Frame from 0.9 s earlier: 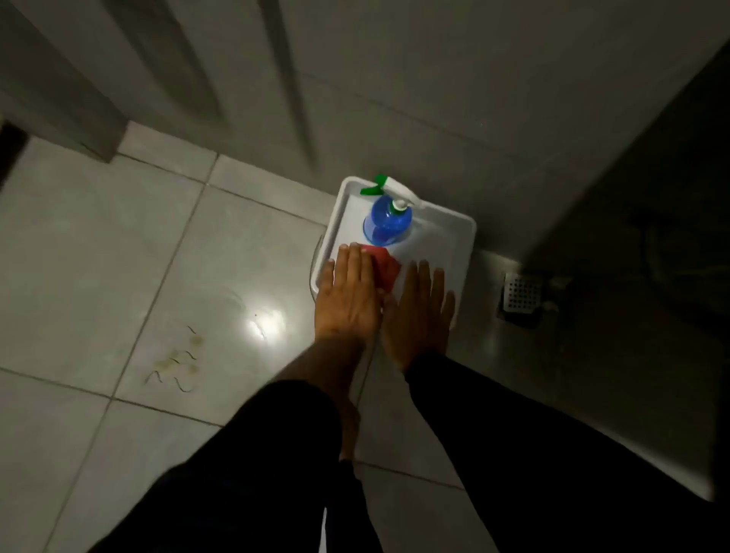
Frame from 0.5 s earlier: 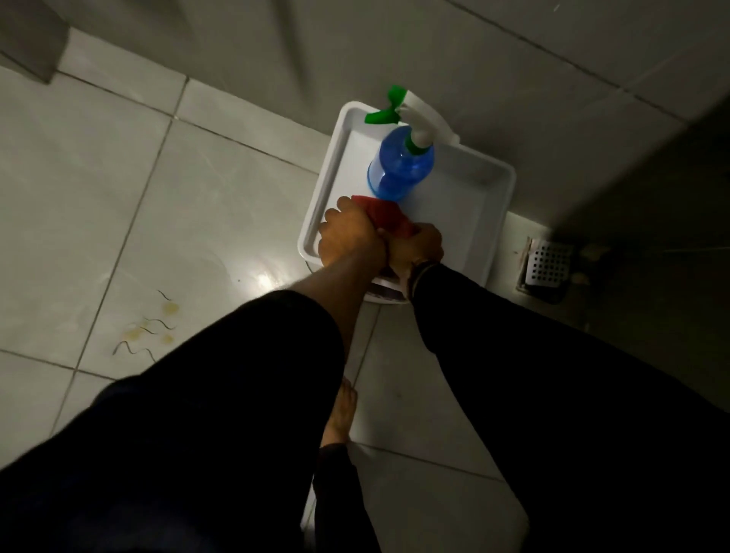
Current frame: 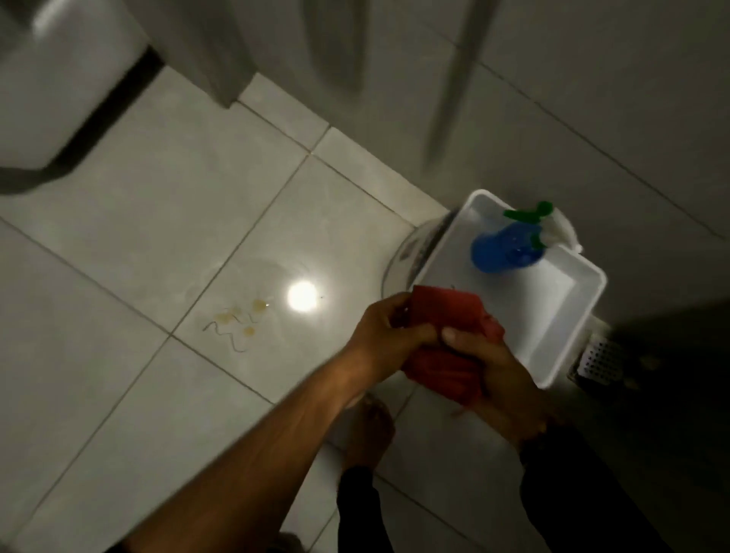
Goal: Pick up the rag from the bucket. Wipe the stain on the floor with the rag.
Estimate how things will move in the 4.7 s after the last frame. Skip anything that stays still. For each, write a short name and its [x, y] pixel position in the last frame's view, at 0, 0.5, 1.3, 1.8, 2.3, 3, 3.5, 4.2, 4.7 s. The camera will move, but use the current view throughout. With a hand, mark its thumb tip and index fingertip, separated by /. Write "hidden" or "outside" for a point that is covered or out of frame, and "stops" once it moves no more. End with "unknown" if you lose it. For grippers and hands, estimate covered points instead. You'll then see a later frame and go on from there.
red rag: [449, 340] [254, 299] [213, 362] [260, 351] [263, 313] [242, 278] [272, 341] [224, 312] [227, 340]
left hand: [430, 336]/[426, 307] [200, 373]/[174, 369] [191, 370]/[169, 355] stops
right hand: [428, 327]/[412, 308] [249, 300]/[251, 282] [215, 373]/[199, 351] [255, 358]/[245, 333] [262, 323]/[260, 294] [241, 295]/[242, 266] [269, 354]/[267, 327] [231, 331]/[223, 304] [228, 353]/[215, 328]

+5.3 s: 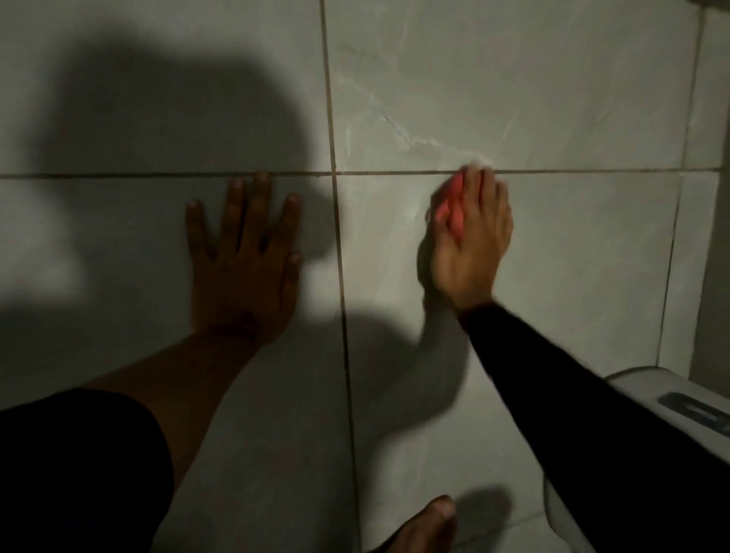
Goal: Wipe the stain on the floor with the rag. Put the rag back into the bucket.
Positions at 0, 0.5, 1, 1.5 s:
red rag: [465, 209] [448, 326] [525, 306] outside
left hand: [288, 253]/[283, 192] [289, 250]/[283, 192] [454, 281]/[403, 220] outside
right hand: [441, 216]/[473, 176] [435, 322]/[441, 276] [547, 296]/[537, 277] outside

